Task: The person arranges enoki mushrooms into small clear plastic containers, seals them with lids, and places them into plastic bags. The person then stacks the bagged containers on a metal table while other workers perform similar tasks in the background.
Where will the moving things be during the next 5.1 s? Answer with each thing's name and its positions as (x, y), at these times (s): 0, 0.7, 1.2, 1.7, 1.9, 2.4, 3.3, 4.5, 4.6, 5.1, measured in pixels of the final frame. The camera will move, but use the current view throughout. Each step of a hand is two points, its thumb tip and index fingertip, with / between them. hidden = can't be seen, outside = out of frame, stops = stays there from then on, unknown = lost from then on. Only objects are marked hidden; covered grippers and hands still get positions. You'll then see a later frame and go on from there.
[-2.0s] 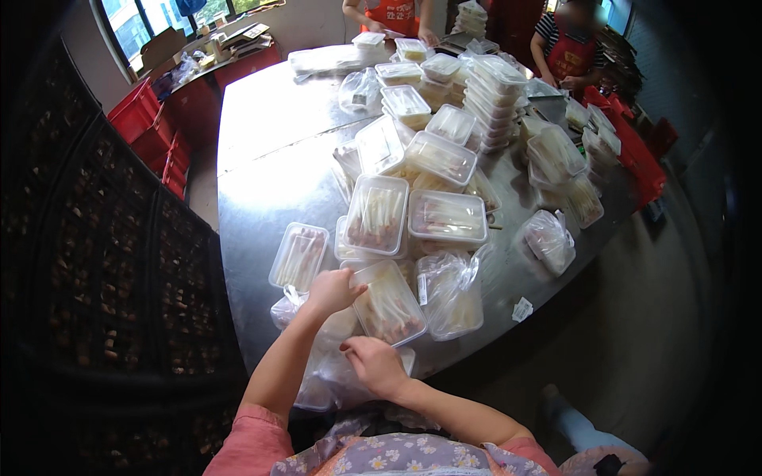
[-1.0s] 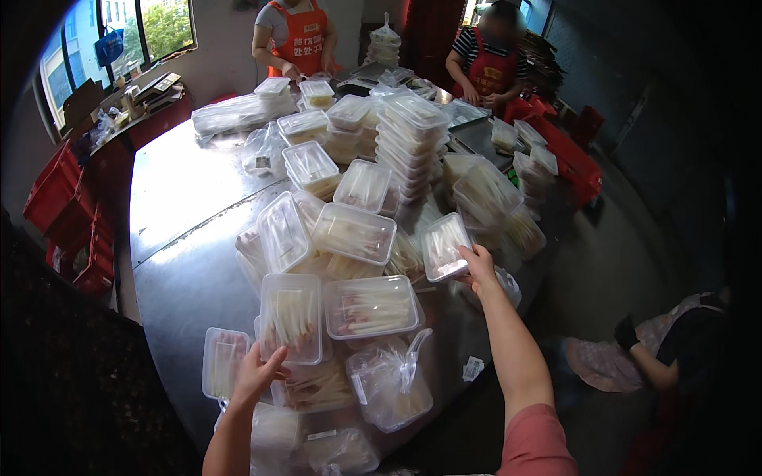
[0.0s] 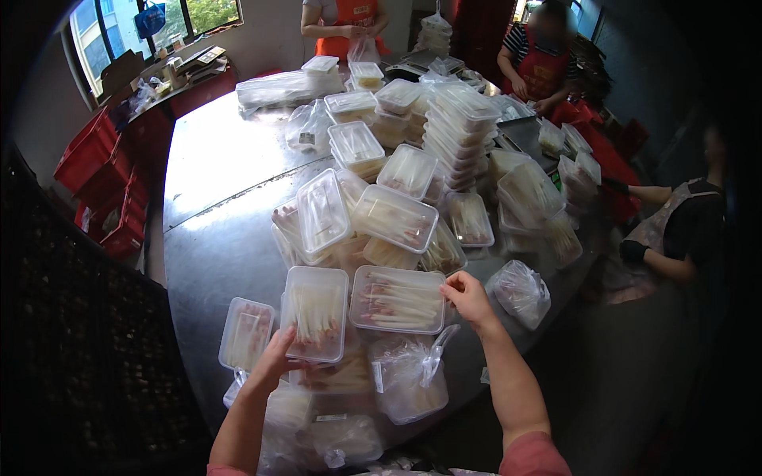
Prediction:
lidded clear mushroom container: (398, 299) (409, 300) (475, 281) (470, 211) (481, 199) hidden hidden hidden hidden hidden
lidded clear mushroom container: (314, 313) (320, 325) (328, 322) (399, 298) (452, 235) (484, 192) (492, 184) stops
lidded clear mushroom container: (394, 218) (394, 218) (394, 218) (394, 218) (394, 218) (394, 218) (393, 229) (442, 238) (443, 238) (443, 244)
left hand: (295, 331)/(303, 331) (310, 358)/(314, 337) (315, 365)/(316, 337) (387, 333)/(374, 302) (443, 262)/(416, 237) (489, 205)/(452, 191) (389, 254)/(376, 262) (386, 182)/(386, 191) (381, 180)/(376, 187) (382, 166)/(376, 161)
right hand: (440, 285)/(446, 281) (430, 296)/(425, 286) (497, 294)/(491, 286) (489, 234)/(495, 238) (504, 235)/(494, 228) (511, 202)/(504, 201) (424, 242)/(430, 236) (470, 267)/(469, 260) (471, 268)/(469, 262) (475, 270)/(473, 263)

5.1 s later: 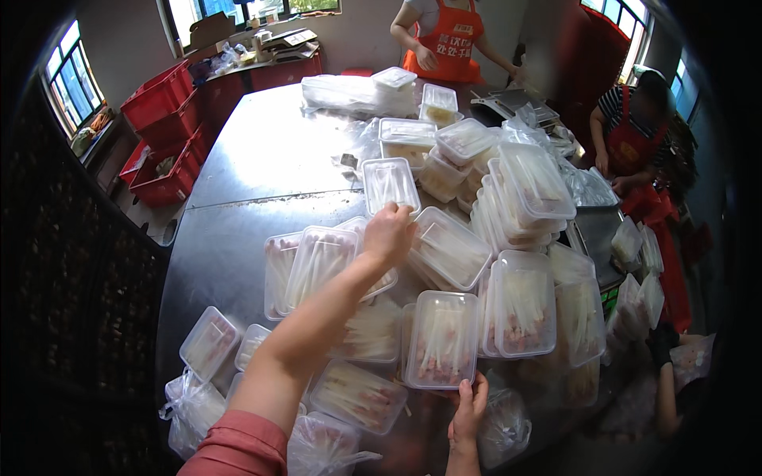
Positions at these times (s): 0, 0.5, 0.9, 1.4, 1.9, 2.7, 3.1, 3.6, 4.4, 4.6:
lidded clear mushroom container: (321, 264) (335, 269) (341, 256) (347, 262) (387, 168) (394, 160) stops
lidded clear mushroom container: (280, 271) (280, 271) (280, 271) (280, 271) (280, 271) (284, 271) (272, 278) (325, 243) (398, 238) (425, 225)
clear mushroom container: hidden hidden hidden hidden (357, 267) (357, 267) (357, 267) (345, 272) (411, 268) (430, 253)
left hand: (413, 223)/(409, 214) (318, 271)/(304, 272) (337, 270)/(329, 274) (345, 282)/(331, 266) (380, 190)/(365, 183) (277, 264)/(274, 260) (265, 285)/(278, 285) (319, 252)/(326, 252) (405, 268)/(389, 240) (433, 248)/(413, 228)
right hand: (464, 382)/(470, 370) (381, 412)/(388, 395) (366, 259)/(389, 265) (373, 268)/(385, 264) (410, 176)/(428, 176) (313, 285)/(329, 281) (286, 294)/(311, 287) (347, 264)/(372, 257) (439, 234)/(440, 222) (459, 221)/(458, 213)

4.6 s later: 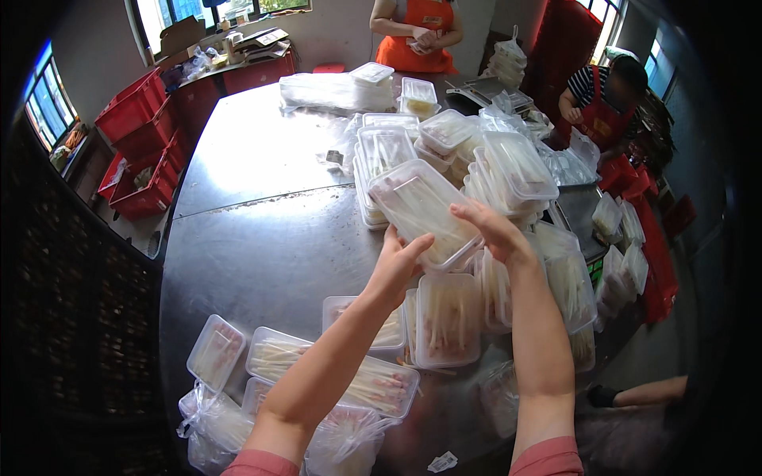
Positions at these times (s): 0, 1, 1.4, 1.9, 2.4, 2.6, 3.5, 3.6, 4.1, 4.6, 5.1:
lidded clear mushroom container: (425, 214) (441, 200) (442, 194) (440, 200) (431, 207) (381, 255) (356, 251) stops
clear mushroom container: (429, 240) (436, 226) (435, 221) (427, 226) (445, 218) (453, 214) stops
clear mushroom container: (363, 324) (363, 324) (363, 324) (363, 324) (375, 321) (363, 303) (337, 259) (337, 259) hidden hidden hidden
open clear mushroom container: (380, 386) (380, 386) (380, 386) (380, 386) (380, 386) (380, 386) (380, 386) (375, 378) (338, 315) stops
open clear mushroom container: (257, 396) (257, 396) (257, 396) (257, 396) (257, 396) (257, 396) (257, 396) (273, 412) (284, 379) (281, 334) (281, 334)
clear mushroom container: (344, 440) (344, 440) (344, 440) (344, 440) (344, 440) (344, 440) (344, 440) (344, 440) (344, 440) (354, 401) (367, 377)
thin clear plastic bag: (349, 441) (349, 441) (349, 441) (349, 441) (349, 441) (349, 441) (349, 441) (349, 441) (349, 441) (355, 400) (366, 374)
left hand: (433, 236)/(410, 218) (437, 247)/(438, 258) (440, 250)/(439, 256) (438, 254)/(440, 258) (370, 344)/(378, 297) (353, 325)/(367, 304) (277, 415)/(253, 385) (302, 415)/(277, 376) (284, 385)/(267, 364) (305, 377)/(293, 349) (284, 474)/(279, 468)
right hand: (454, 209)/(450, 201) (442, 231)/(464, 178) (449, 224)/(464, 175) (450, 234)/(461, 180) (440, 250)/(456, 187) (384, 294)/(406, 231) (415, 412)/(421, 403) (401, 404)/(405, 397) (376, 416)/(379, 391) (388, 388)/(380, 375) (377, 382)/(380, 367)

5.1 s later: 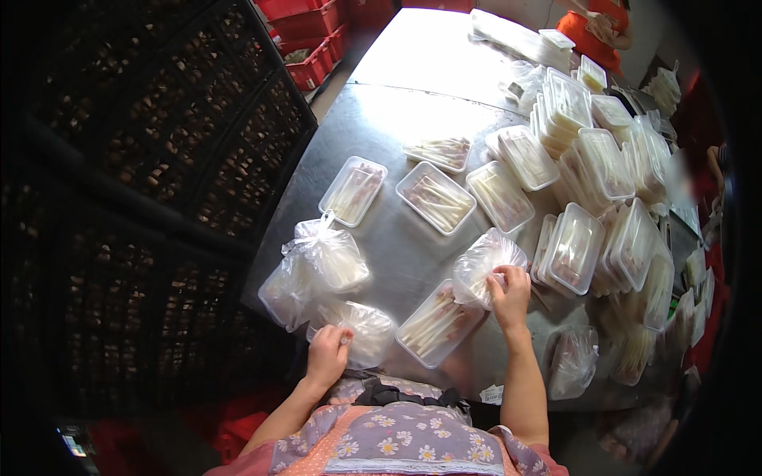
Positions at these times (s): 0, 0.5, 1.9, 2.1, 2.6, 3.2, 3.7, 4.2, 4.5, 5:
open clear mushroom container: (439, 322) (439, 322) (387, 244) (394, 238) (389, 241) stops
clear mushroom container: (488, 269) (498, 351) (461, 301) (462, 303) (462, 299) (462, 299) (459, 303) (452, 299) (448, 307) (449, 312)
thin clear plastic bag: (489, 265) (499, 350) (463, 303) (465, 305) (469, 298) (469, 298) (467, 294) (455, 294) (454, 299) (457, 303)
clear mushroom container: (356, 333) (362, 317) stops
thin clear plastic bag: (354, 330) (365, 314) stops
left hand: (349, 341)/(349, 333) (421, 308)/(415, 292) (370, 235)/(360, 234) (400, 250)/(397, 231) (448, 276)/(463, 294) (392, 312)/(392, 303) (458, 303)/(464, 295) (453, 308)/(443, 304) (449, 314)/(441, 302) (442, 316)/(441, 309)
right hand: (489, 281)/(497, 269) (513, 362)/(519, 360) (472, 333)/(485, 323) (485, 326)/(492, 316) (479, 333)/(487, 316) (499, 359)/(514, 352) (488, 316)/(489, 297) (457, 303)/(463, 296) (467, 311)/(475, 301) (480, 309)/(482, 295)

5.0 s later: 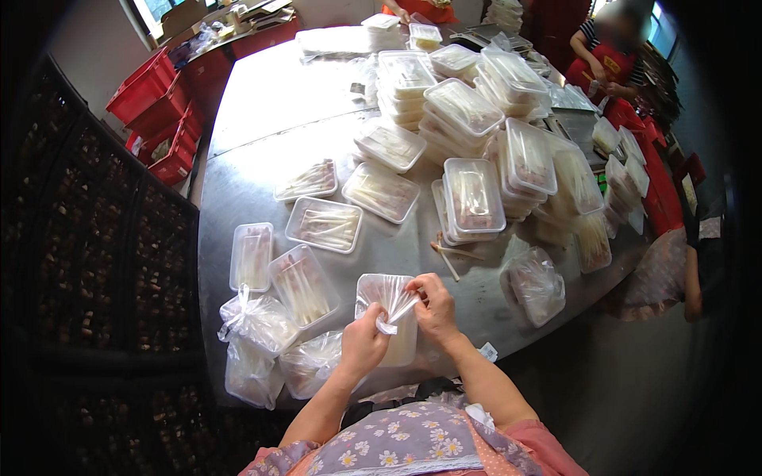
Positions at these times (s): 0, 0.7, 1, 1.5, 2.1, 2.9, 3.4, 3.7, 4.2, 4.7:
clear mushroom container: (387, 319) (401, 310) (411, 297) (416, 322) (422, 326) (406, 275) (382, 265) stops
thin clear plastic bag: (391, 307) (415, 302) (409, 302) (417, 301) (416, 317) (408, 340) (323, 398) (328, 387) stops
clear mushroom container: (313, 363) (313, 363) (313, 363) (313, 363) (313, 363) (313, 363) (313, 363) (315, 370) (371, 332) (382, 335)
thin clear plastic bag: (314, 359) (314, 359) (314, 359) (314, 359) (314, 359) (314, 359) (314, 359) (312, 366) (366, 327) (388, 331)
left hand: (385, 324)/(381, 319) (409, 307)/(409, 310) (362, 326)/(363, 330) (393, 305)/(380, 288) (407, 269)/(407, 284) (388, 346)/(385, 342) (298, 380)/(284, 365) (290, 387)/(294, 372) (363, 338)/(362, 323) (387, 337)/(388, 324)
right hand: (416, 298)/(410, 287) (436, 287)/(431, 279) (466, 261)/(460, 258) (452, 275)/(447, 274) (426, 308)/(432, 287) (448, 284)/(422, 293) (377, 339)/(376, 329) (346, 353)/(343, 345) (400, 341)/(402, 323) (402, 339)/(409, 323)

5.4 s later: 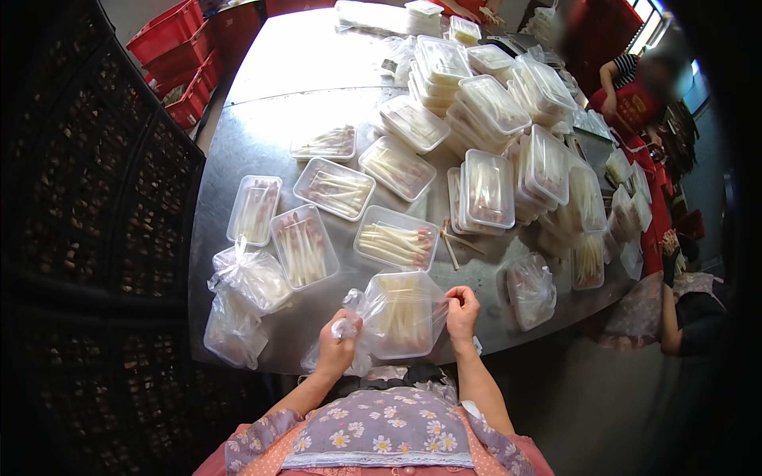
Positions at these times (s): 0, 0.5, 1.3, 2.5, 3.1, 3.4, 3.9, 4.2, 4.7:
clear mushroom container: (399, 314) (383, 317) (388, 328) (376, 289) (369, 288) stops
thin clear plastic bag: (383, 314) (355, 323) (384, 320) (359, 344) (277, 300) (288, 330) (397, 368) (400, 373) (440, 379)
mushroom container in knotted bag: (251, 278) (251, 278) (251, 278) (251, 278) (244, 275) (252, 283) (377, 329) (376, 326) (424, 324)
left hand: (361, 322)/(360, 325) (355, 298)/(356, 300) (382, 323)/(370, 303) (352, 339)/(340, 333) (254, 277)/(244, 258) (253, 313)/(254, 297) (375, 343)/(379, 330) (385, 346)/(389, 335) (438, 348)/(424, 334)
right hand: (453, 301)/(448, 294) (416, 310)/(417, 274) (409, 293)/(412, 296) (395, 325)/(390, 314) (383, 332)/(389, 330) (388, 306)/(386, 301) (400, 350)/(385, 327) (407, 337)/(399, 322) (451, 316)/(454, 304)

